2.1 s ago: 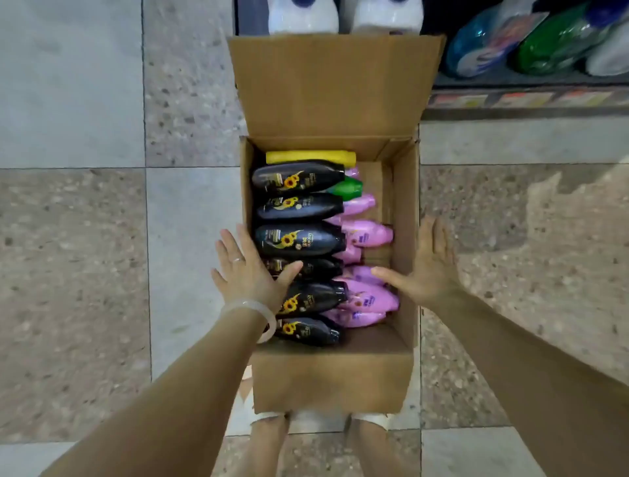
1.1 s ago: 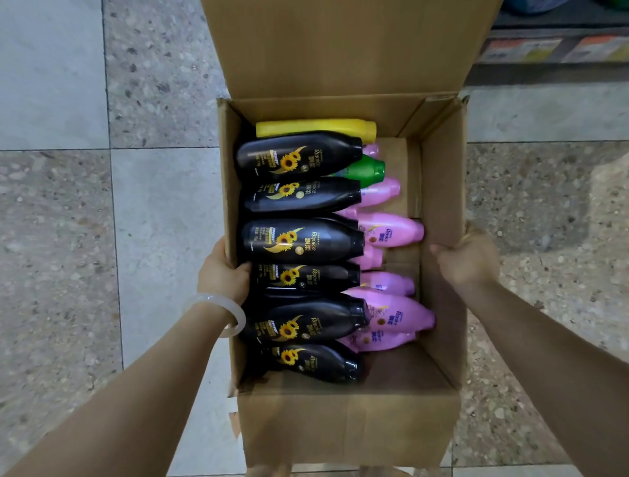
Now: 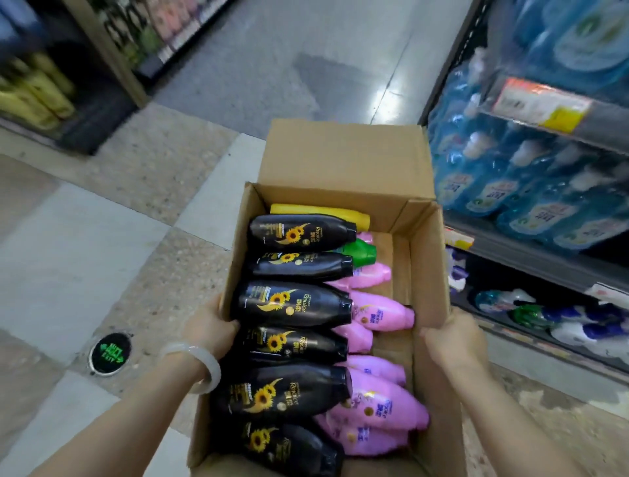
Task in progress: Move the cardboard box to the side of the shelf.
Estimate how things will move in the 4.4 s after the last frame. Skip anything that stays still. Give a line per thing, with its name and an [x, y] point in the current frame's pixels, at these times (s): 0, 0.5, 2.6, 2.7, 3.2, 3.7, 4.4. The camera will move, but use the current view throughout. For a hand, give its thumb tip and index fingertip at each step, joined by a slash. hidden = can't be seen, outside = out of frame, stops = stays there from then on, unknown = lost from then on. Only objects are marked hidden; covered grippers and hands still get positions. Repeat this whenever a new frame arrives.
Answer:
open cardboard box: [332, 329] [244, 198] outside outside outside outside outside
left hand: [237, 324]/[244, 304] [124, 205]/[126, 186] outside outside outside outside outside
right hand: [425, 328]/[435, 324] [352, 159]/[359, 158] outside outside outside outside outside

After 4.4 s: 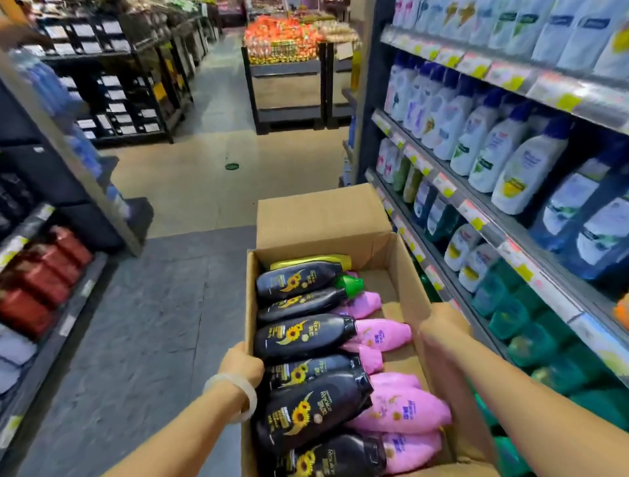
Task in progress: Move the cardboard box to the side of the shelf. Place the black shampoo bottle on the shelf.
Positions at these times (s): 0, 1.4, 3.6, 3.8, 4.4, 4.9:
open cardboard box: [344, 354] [355, 315] [349, 296] stops
black sunflower shampoo bottle: [305, 334] [305, 334] [342, 313] [346, 316] [369, 258] [398, 176]
black sunflower shampoo bottle: [313, 409] [313, 409] [351, 326] [353, 325] [381, 263] [409, 176]
left hand: [254, 364]/[257, 350] [322, 323]/[320, 317] [334, 319]/[333, 305] [336, 321]/[335, 310] [366, 271]/[362, 259] [392, 193]/[388, 177]
right hand: [424, 325]/[426, 319] [378, 303]/[382, 299] [336, 329]/[350, 346] [339, 330]/[351, 344] [367, 277]/[384, 282] [397, 201]/[419, 209]

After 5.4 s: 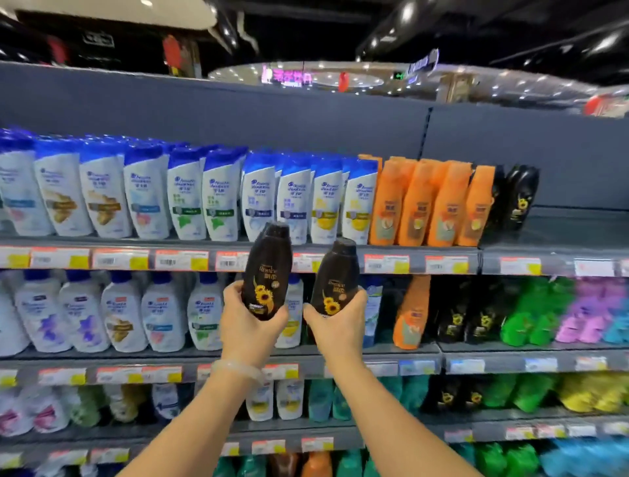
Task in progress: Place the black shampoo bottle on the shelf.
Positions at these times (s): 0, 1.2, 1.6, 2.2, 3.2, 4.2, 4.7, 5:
black sunflower shampoo bottle: [266, 271] [523, 201] [503, 195] [502, 201] [495, 194] [470, 203] [470, 202] [475, 202]
black sunflower shampoo bottle: [335, 281] [578, 205] [514, 197] [494, 202] stops
left hand: [285, 304]/[254, 286] [545, 227]/[518, 212] [527, 214]/[502, 202] [525, 221]/[504, 209] [516, 212]/[488, 201] [484, 225]/[457, 220] [484, 224]/[459, 217] [492, 223]/[463, 216]
right hand: [304, 302]/[340, 290] [547, 212]/[583, 205] [494, 208]/[516, 197] [481, 222]/[497, 216] [495, 227]/[506, 218] [503, 234]/[505, 223] stops

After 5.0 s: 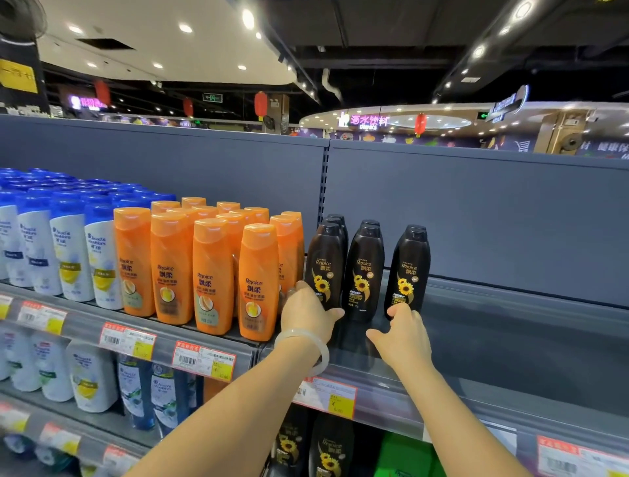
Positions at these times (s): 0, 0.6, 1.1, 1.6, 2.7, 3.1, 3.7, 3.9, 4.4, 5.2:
left hand: [340, 305]/[304, 287] [246, 370]/[234, 360] outside outside outside outside outside outside outside outside
right hand: [368, 325]/[387, 306] [347, 310]/[368, 342] outside outside outside outside outside outside outside outside/[52, 394]

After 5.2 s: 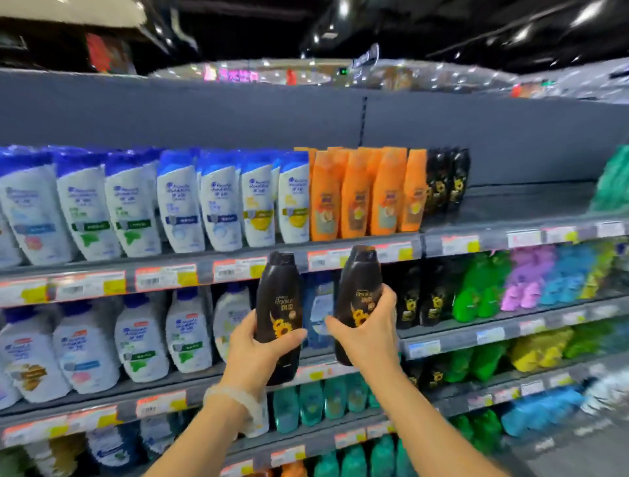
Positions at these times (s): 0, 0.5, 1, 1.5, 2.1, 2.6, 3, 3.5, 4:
black sunflower shampoo bottle: [279, 315] [484, 229] [473, 190] [450, 184] [454, 187] [450, 191] [450, 191] [443, 192] [436, 191]
black sunflower shampoo bottle: [358, 301] [558, 216] [529, 183] [479, 180] [454, 187] [458, 187] stops
left hand: [305, 332]/[288, 315] [512, 255]/[489, 244] [493, 201]/[478, 190] [467, 191]/[455, 180] [467, 194]/[463, 177] [465, 196]/[453, 184] [462, 199]/[449, 188] [450, 212]/[437, 204] [440, 208]/[423, 208]
right hand: [325, 313]/[369, 280] [522, 236]/[557, 204] [503, 196]/[532, 171] [460, 191]/[480, 172] [444, 208]/[460, 197] [454, 203]/[473, 188] [455, 221]/[451, 208] [445, 217]/[457, 215] [441, 211]/[452, 215]

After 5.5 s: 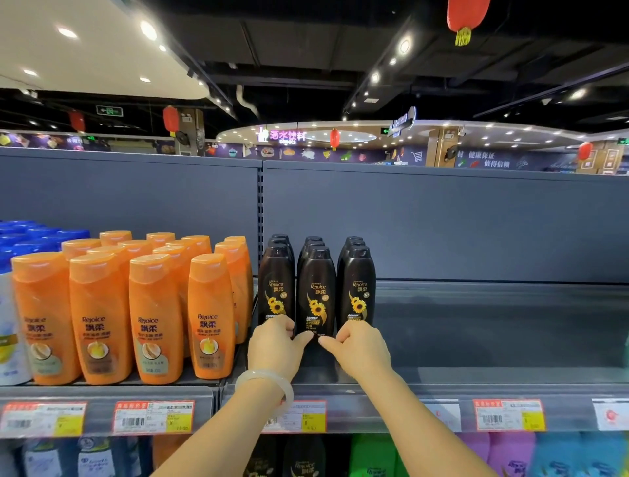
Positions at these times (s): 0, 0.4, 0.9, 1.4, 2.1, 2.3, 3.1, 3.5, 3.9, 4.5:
left hand: [307, 325]/[290, 315] [308, 329]/[255, 300] [311, 323]/[247, 296] [312, 332]/[249, 301] outside outside outside outside outside outside
right hand: [320, 332]/[335, 342] [349, 333]/[384, 309] [343, 330]/[367, 315] [346, 326]/[387, 296] outside outside outside outside outside outside

